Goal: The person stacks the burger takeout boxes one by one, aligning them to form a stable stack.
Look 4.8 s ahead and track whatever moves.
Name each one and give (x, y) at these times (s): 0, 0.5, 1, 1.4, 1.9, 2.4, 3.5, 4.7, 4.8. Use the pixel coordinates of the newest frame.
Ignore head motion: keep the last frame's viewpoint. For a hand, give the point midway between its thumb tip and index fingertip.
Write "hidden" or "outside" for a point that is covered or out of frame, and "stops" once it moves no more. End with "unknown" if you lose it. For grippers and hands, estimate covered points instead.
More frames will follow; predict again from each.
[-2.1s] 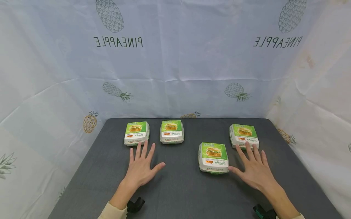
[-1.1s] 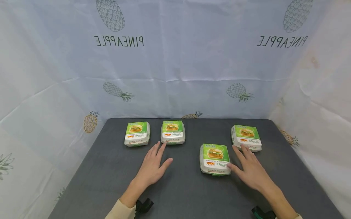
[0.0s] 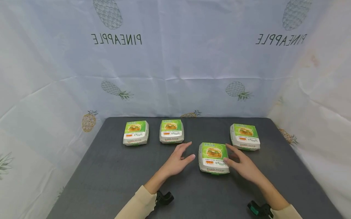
green and white burger box: (214, 158) (214, 158) (214, 159) (208, 159) (197, 161) (192, 166) stops
left hand: (193, 150) (202, 152) (205, 154) (199, 154) (188, 155) (182, 160) stops
right hand: (227, 152) (226, 154) (225, 155) (219, 155) (207, 157) (201, 161) (221, 151) (253, 130) (254, 130)

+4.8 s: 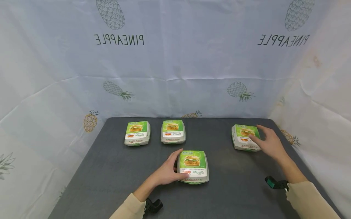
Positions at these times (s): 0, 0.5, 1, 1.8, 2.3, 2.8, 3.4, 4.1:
green and white burger box: (246, 137) (246, 138) (246, 138) (240, 138) (237, 138) (232, 138) (221, 144) (210, 152)
right hand: (256, 131) (256, 132) (256, 134) (250, 134) (248, 134) (243, 134) (232, 139) (219, 148)

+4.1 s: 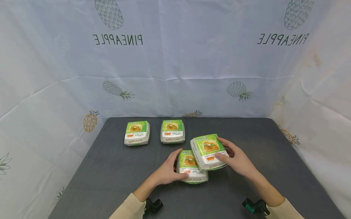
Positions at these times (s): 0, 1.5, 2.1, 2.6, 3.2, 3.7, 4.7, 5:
green and white burger box: (210, 152) (196, 157) stops
left hand: (185, 162) (184, 157) (183, 155) (183, 155) (182, 155) (181, 154) stops
right hand: (218, 148) (209, 155) (207, 158) (207, 158) (206, 158) (207, 156) stops

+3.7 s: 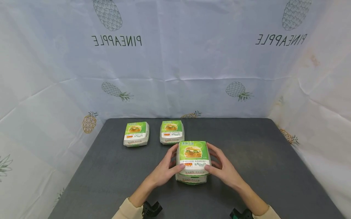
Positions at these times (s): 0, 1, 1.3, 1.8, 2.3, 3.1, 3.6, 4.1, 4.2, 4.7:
left hand: (180, 155) (180, 153) (181, 153) (181, 152) (180, 152) (168, 136) (168, 130) stops

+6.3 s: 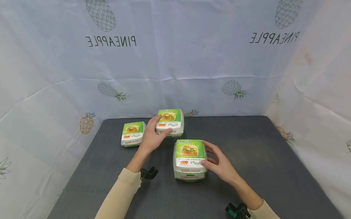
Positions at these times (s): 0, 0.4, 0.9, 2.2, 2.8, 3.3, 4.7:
green and white burger box: (170, 122) (172, 121) (177, 127) (187, 140) (191, 141) (192, 143) (191, 144)
left hand: (165, 123) (167, 123) (172, 130) (182, 144) (184, 146) (182, 147) (170, 143)
right hand: (203, 153) (203, 153) (202, 153) (208, 147) (206, 144) (206, 145) (204, 147)

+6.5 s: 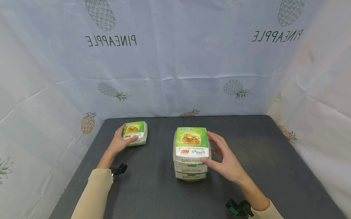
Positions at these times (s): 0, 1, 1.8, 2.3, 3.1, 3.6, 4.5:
green and white burger box: (134, 133) (137, 133) (144, 128) (148, 123) (156, 117) (162, 117) (182, 128)
left hand: (129, 130) (133, 131) (139, 126) (143, 122) (151, 118) (158, 117) (178, 128)

